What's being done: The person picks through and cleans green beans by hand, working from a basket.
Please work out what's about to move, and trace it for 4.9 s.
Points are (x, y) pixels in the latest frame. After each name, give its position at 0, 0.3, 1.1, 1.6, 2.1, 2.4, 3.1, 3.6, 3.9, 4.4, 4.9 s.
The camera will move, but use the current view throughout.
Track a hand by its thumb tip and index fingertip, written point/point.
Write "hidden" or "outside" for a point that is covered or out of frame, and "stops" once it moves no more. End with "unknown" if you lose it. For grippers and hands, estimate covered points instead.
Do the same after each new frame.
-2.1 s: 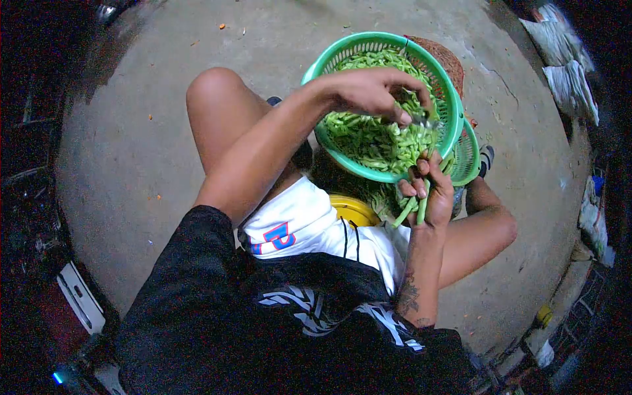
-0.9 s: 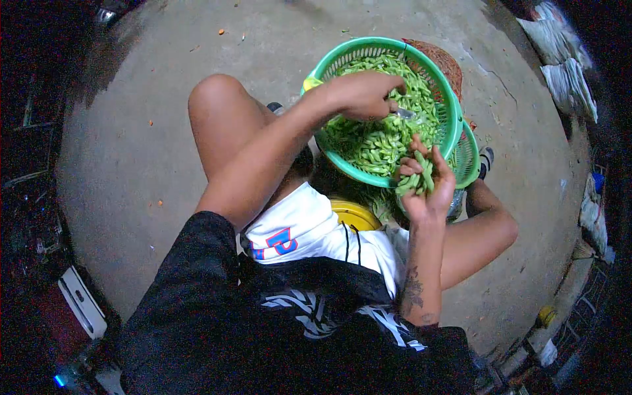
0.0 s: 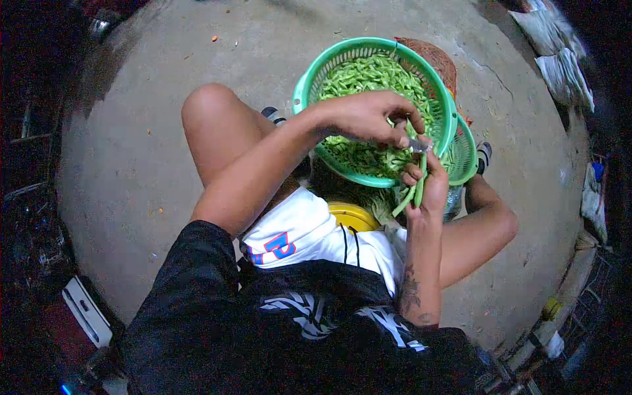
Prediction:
small metal knife: (417, 146) (416, 157) (413, 137) (416, 146) (410, 115) (409, 115) (404, 104) (416, 143) (413, 129) (413, 143) (412, 132)
bunch of green beans: (416, 184) (412, 183) (418, 196) (419, 193) (420, 191) (420, 191) (420, 191) (418, 188) (418, 187) (415, 187) (404, 178)
left hand: (408, 147)/(420, 137) (405, 157)/(416, 146) (405, 142)/(415, 127) (405, 146)/(419, 133) (402, 121)/(412, 109) (401, 124)/(409, 111) (396, 110)/(405, 97) (403, 144)/(414, 127) (401, 130)/(413, 116) (405, 146)/(418, 132) (399, 133)/(415, 125)
right hand: (432, 145)/(422, 140) (424, 144)/(416, 137) (430, 167)/(414, 159) (429, 166)/(421, 160) (431, 163)/(423, 157) (431, 161)/(423, 156) (429, 161)/(421, 158) (430, 156)/(422, 152) (428, 154)/(425, 154) (427, 157)/(423, 149) (409, 152)/(398, 144)

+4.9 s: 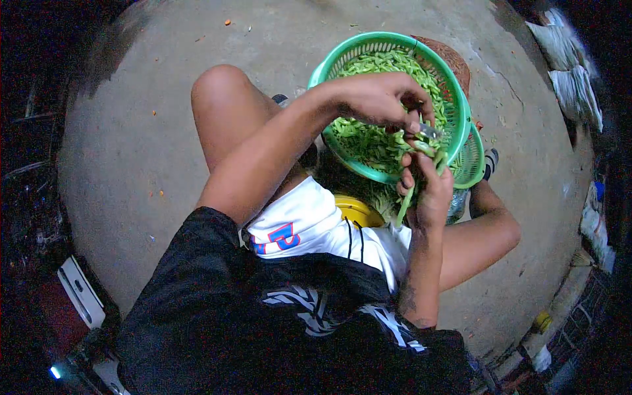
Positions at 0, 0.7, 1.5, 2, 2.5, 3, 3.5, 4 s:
small metal knife: (429, 131) (414, 93) (424, 120) (426, 133) (421, 104) (432, 142) (428, 135) (433, 142)
bunch of green beans: (417, 178) (433, 188) stops
left hand: (417, 132)/(432, 125) (408, 100)/(419, 88) (418, 126)/(432, 113) (418, 135)/(433, 118) (411, 114)/(427, 99) (417, 143)/(438, 125) (415, 140)/(431, 127) (423, 141)/(435, 135)
right hand: (425, 152)/(414, 142) (440, 163)/(434, 160) (438, 156)/(435, 152) (439, 161)/(427, 155) (439, 161)/(430, 159) (440, 160)/(436, 157) (439, 160)/(436, 152) (449, 152)/(424, 146)

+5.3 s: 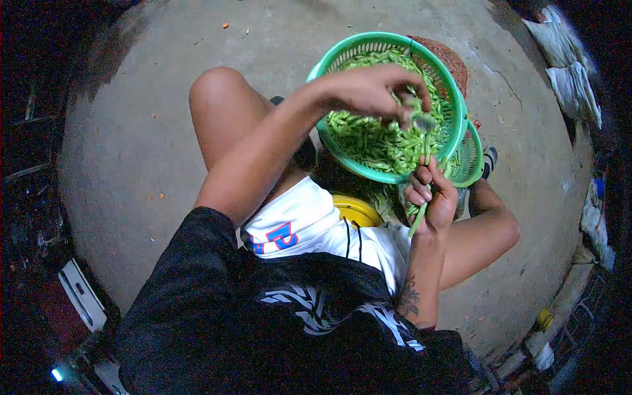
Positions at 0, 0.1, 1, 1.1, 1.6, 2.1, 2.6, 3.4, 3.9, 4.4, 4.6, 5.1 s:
small metal knife: (422, 121) (427, 148) (425, 129) (428, 148) (424, 110) (418, 138) (419, 137) (419, 136) (421, 126) (422, 129) (420, 114) (424, 130)
left hand: (408, 124)/(424, 112) (411, 143)/(429, 132) (412, 129)/(430, 116) (413, 147)/(432, 138) (411, 117)/(424, 109) (405, 135)/(418, 131) (408, 140)/(419, 134) (408, 135)/(425, 124) (410, 129)/(422, 116) (414, 130)/(428, 114) (411, 118)/(424, 101) (416, 129)/(429, 113)
right hand: (437, 161)/(424, 158) (436, 159)/(423, 156) (435, 151)/(424, 147) (436, 152)/(425, 148) (441, 149)/(429, 141) (430, 154)/(406, 140) (431, 155)/(407, 145) (431, 160)/(414, 158) (436, 163)/(416, 159) (436, 161)/(421, 160) stops

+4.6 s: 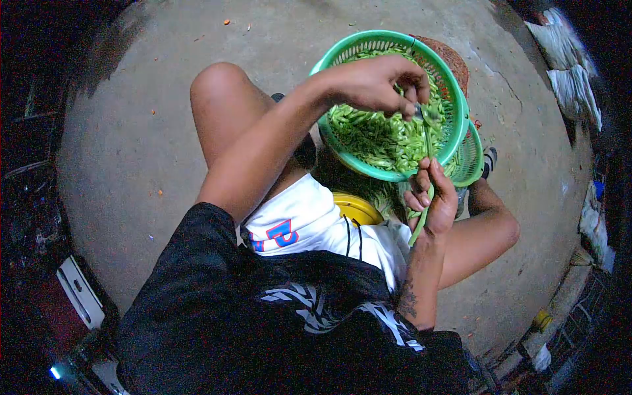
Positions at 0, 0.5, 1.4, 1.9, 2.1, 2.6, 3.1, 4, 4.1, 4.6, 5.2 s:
small metal knife: (423, 113) (427, 129) (430, 142) (429, 124) (430, 143) (424, 108) (424, 100) (420, 96) (424, 114) (427, 136) (420, 106)
bunch of green beans: (430, 188) (428, 188) (426, 190) (428, 189) (428, 189) (413, 190) (425, 173) (431, 185) stops
left hand: (414, 117)/(427, 100) (418, 128)/(431, 113) (416, 141)/(429, 128) (412, 128)/(427, 117) (411, 144)/(431, 137) (408, 111)/(422, 102) (411, 107)/(424, 103) (407, 106)/(420, 94) (407, 116)/(423, 103) (413, 137)/(431, 124) (405, 114)/(425, 103)
right hand: (439, 162)/(424, 161) (440, 158)/(425, 157) (438, 155)/(425, 153) (438, 154)/(431, 154) (441, 156)/(429, 150) (419, 151)/(400, 143) (436, 156)/(412, 150) (443, 173)/(425, 172) stops

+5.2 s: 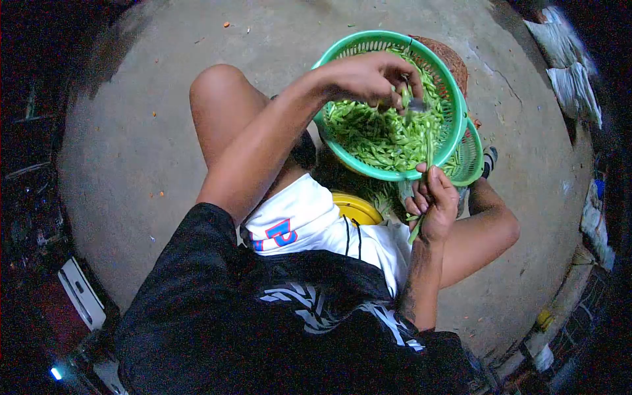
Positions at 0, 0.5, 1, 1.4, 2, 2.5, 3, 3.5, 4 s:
small metal knife: (416, 105) (425, 140) (425, 136) (421, 102) (427, 150) (423, 120) (401, 99) (417, 117) (419, 128)
bunch of green beans: (428, 186) (423, 188) (426, 187) (425, 184) (421, 187) (420, 185) (417, 153) (423, 158) (426, 160)
left hand: (401, 113)/(420, 102) (406, 140)/(423, 128) (407, 137)/(425, 126) (403, 111)/(419, 101) (408, 146)/(432, 137) (404, 126)/(423, 118) (389, 99)/(405, 77) (405, 123)/(421, 115) (406, 128)/(422, 113)
right hand: (437, 168)/(420, 166) (432, 158)/(414, 156) (435, 160)/(422, 158) (435, 160)/(424, 154) (435, 153)/(426, 150) (435, 150)/(424, 145) (430, 135)/(410, 126) (430, 148)/(417, 142) (433, 153)/(418, 146)

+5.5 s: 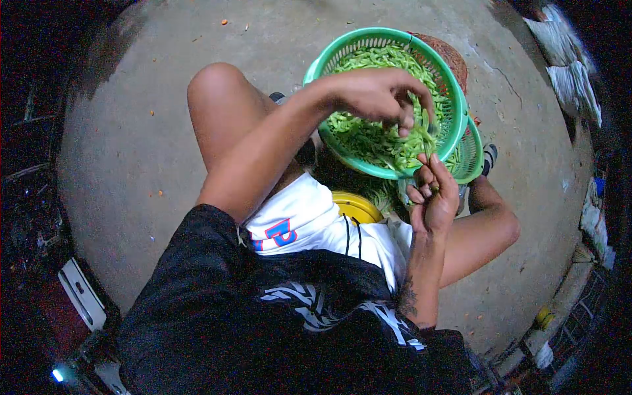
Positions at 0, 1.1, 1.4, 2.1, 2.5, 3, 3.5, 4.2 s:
small metal knife: (425, 124) (423, 118) (425, 134) (414, 99) (417, 102) (434, 127) (430, 119) (427, 133)
bunch of green beans: (430, 160) (431, 155) (430, 154) (420, 138) (425, 139) (429, 139) (425, 147) (421, 164)
left hand: (414, 129)/(428, 121) (406, 120)/(426, 112) (411, 135)/(428, 128) (401, 101)/(414, 91) (404, 102)/(418, 93) (415, 129)/(433, 120) (418, 124)/(435, 116) (412, 132)/(425, 123)
right hand: (438, 157)/(422, 156) (437, 156)/(428, 155) (438, 156)/(433, 157) (430, 146)/(425, 120) (437, 139)/(432, 127) (450, 138)/(441, 133) (447, 142)/(435, 134) (435, 153)/(426, 145)

